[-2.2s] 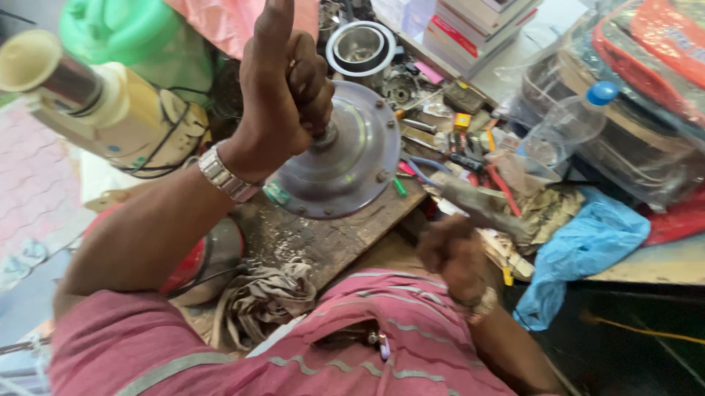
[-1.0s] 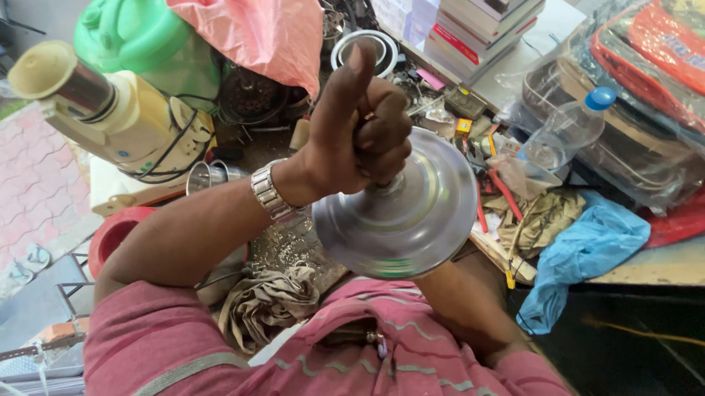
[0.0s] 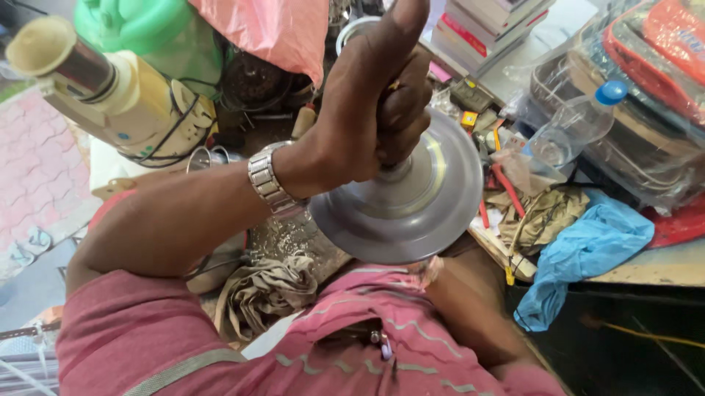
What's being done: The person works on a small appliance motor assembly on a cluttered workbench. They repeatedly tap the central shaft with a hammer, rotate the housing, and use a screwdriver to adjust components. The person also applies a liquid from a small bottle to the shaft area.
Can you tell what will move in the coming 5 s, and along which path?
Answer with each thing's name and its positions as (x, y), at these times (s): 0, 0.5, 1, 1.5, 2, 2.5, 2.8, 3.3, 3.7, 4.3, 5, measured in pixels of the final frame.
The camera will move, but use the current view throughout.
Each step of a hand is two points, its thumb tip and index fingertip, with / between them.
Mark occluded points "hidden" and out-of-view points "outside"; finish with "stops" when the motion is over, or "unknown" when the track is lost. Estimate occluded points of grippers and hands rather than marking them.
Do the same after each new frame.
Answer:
round lavender-grey fan motor with shaft: (397, 185) (362, 162) (343, 155) (355, 147) (338, 138) (344, 179) (342, 182) (345, 179) (353, 167) (347, 154) (363, 179)
ball-peen hammer with wooden handle: hidden hidden (381, 230) (459, 220) (453, 236) (437, 249) (437, 246) (422, 243) (441, 250) (391, 201) (352, 250)
left hand: outside/(372, 104) outside/(337, 77) outside/(315, 79) outside/(318, 77) (298, 23)/(290, 82) (338, 129)/(337, 158) (339, 141)/(337, 161) (353, 171)/(337, 147) (335, 144)/(340, 142) (328, 135)/(339, 147) (360, 154)/(344, 143)
right hand: (378, 229)/(374, 221) (388, 228)/(386, 216) (374, 237)/(387, 233) (469, 257)/(456, 249) (449, 262)/(440, 269) (437, 271)/(434, 280) (437, 269)/(431, 275) (413, 248)/(415, 254) (422, 259)/(424, 259) (378, 219)/(395, 204) (381, 190)/(372, 188)

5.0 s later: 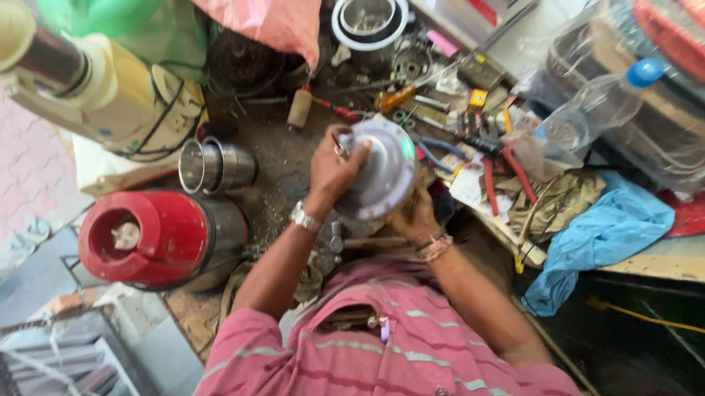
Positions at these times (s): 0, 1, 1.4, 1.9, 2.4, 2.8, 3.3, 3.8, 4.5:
round lavender-grey fan motor with shaft: (371, 169) (448, 205) (434, 230) (358, 167) (361, 173) (366, 172) (372, 169) (366, 167) (392, 203)
ball-peen hammer with wooden handle: (367, 242) (367, 242) (367, 242) (367, 242) (365, 239) (434, 240) (513, 231) (436, 201) hidden
left hand: (368, 142)/(350, 129) (376, 26)/(402, 115) (480, 110)/(443, 161) (363, 114)/(361, 137) (381, 128)/(366, 150) (395, 157)/(382, 168) (341, 97)/(337, 132) (335, 93)/(329, 133) (404, 128)/(377, 158)
right hand: (391, 181)/(381, 177) (510, 177)/(503, 147) (367, 224)/(369, 203) (389, 242)/(382, 218) (385, 240)/(384, 235) (429, 263)/(433, 251) (493, 236)/(478, 230) (426, 214)/(425, 224) (390, 191)/(384, 175)

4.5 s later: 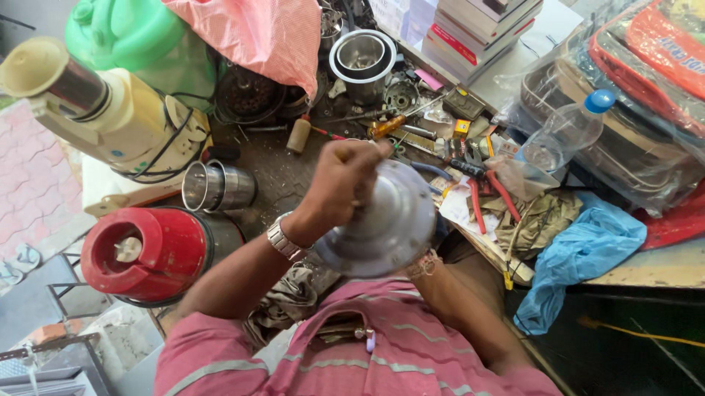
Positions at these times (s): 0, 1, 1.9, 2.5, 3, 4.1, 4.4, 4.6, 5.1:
round lavender-grey fan motor with shaft: (374, 217) (414, 239) (342, 189) (344, 199) (343, 196) (387, 226) (399, 244) (413, 222) (396, 214)
ball-peen hammer with wooden handle: hidden hidden (409, 249) (440, 216) (404, 237) hidden hidden hidden (355, 265)
left hand: (380, 145)/(358, 173) (454, 130)/(409, 175) (366, 146)/(354, 169) (366, 172)/(347, 187) (356, 166)/(342, 185) (412, 208)/(372, 206) (428, 180)/(392, 194) (394, 112)/(379, 153) (400, 144)/(376, 169)
right hand: (374, 208)/(368, 194) (383, 225)/(382, 206) (407, 264)/(413, 254) (454, 221)/(441, 228) (400, 251)/(407, 255) (427, 194)/(399, 179) (453, 196)/(424, 177) (444, 204)/(413, 186) (447, 204)/(415, 191)

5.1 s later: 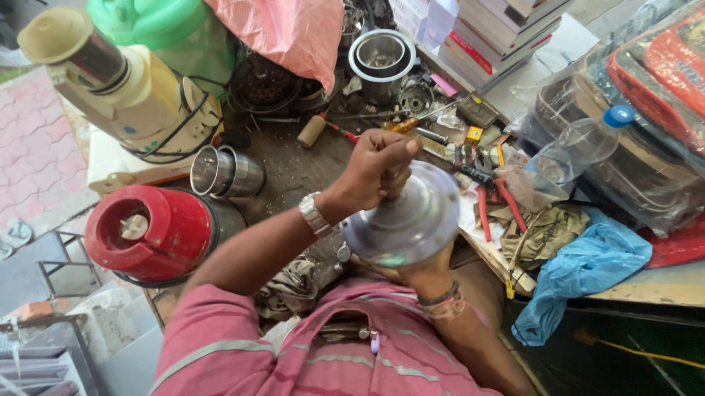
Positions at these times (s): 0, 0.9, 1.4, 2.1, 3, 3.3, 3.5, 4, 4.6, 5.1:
round lavender-grey fan motor with shaft: (400, 213) (359, 193) (353, 189) (355, 188) (354, 194) (357, 194) (357, 192) (355, 191) (347, 191) (348, 192)
ball-peen hammer with wooden handle: (357, 260) (369, 259) (475, 208) (408, 228) (367, 256) stops
left hand: (412, 142)/(385, 166) (365, 189)/(354, 150) (357, 176)/(338, 161) (361, 176)/(343, 161) (376, 156)/(364, 179) (387, 168)/(367, 182) (387, 165)/(368, 182) (376, 151)/(362, 175) (366, 151)/(353, 175) (367, 151)/(357, 177)
right hand: (450, 208)/(418, 193) (380, 280)/(378, 263) (482, 224)/(464, 224) (401, 241)/(405, 247) (384, 207)/(390, 194) (392, 187)/(398, 175) (389, 204)/(394, 188) (389, 184)/(394, 171) (377, 263)/(377, 248) (372, 267)/(373, 251)

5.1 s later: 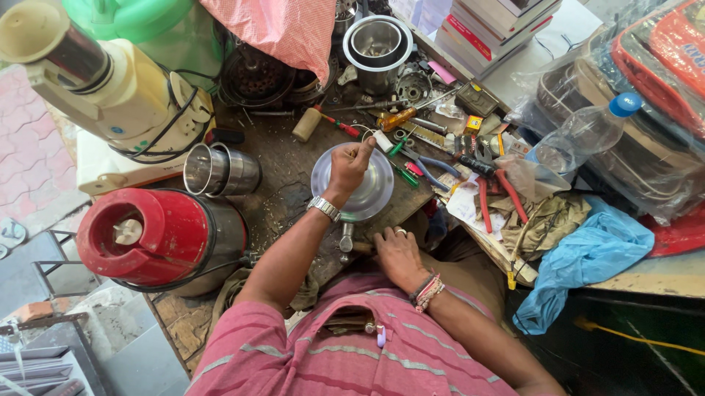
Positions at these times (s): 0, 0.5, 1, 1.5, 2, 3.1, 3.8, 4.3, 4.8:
ball-peen hammer with wooden handle: (371, 247) (371, 247) (378, 257) (482, 184) (409, 150) (384, 250) (379, 250) (445, 202) (422, 215)
left hand: (372, 139)/(362, 166) (372, 137)/(361, 163) (373, 139)/(360, 165) (373, 141)/(360, 166) (374, 150)/(357, 168) (370, 136)/(361, 164) (370, 136)/(358, 163) (377, 142)/(359, 164) (356, 132)/(345, 156)
right hand: (377, 256)/(378, 240) (377, 257)/(379, 239) (379, 266)/(381, 243) (483, 184)/(470, 190) (410, 145)/(413, 155) (391, 175)/(397, 175) (380, 263)/(387, 246) (449, 205)/(438, 212) (417, 223)/(423, 223)

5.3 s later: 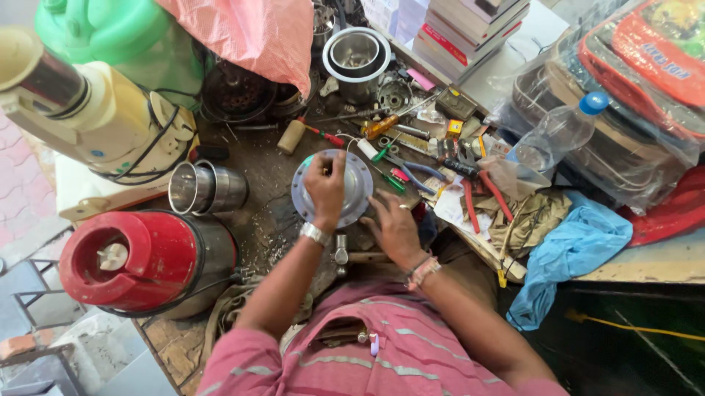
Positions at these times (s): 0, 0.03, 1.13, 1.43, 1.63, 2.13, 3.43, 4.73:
round lavender-grey fan motor with shaft: (333, 189) (332, 188) (336, 204) (336, 200) (338, 204) (345, 202) (426, 229) (324, 230)
left hand: (343, 156)/(338, 172) (342, 158)/(337, 174) (344, 165)/(336, 189) (331, 155)/(328, 183) (336, 156)/(334, 183) (346, 157)/(342, 184) (319, 107)/(345, 175) (334, 174)/(319, 205)
right hand: (363, 225)/(371, 200) (360, 219)/(369, 192) (350, 237)/(349, 186) (383, 203)/(387, 181) (374, 215)/(379, 199) (368, 218)/(378, 198) (486, 197)/(458, 188) (369, 258)/(373, 250)

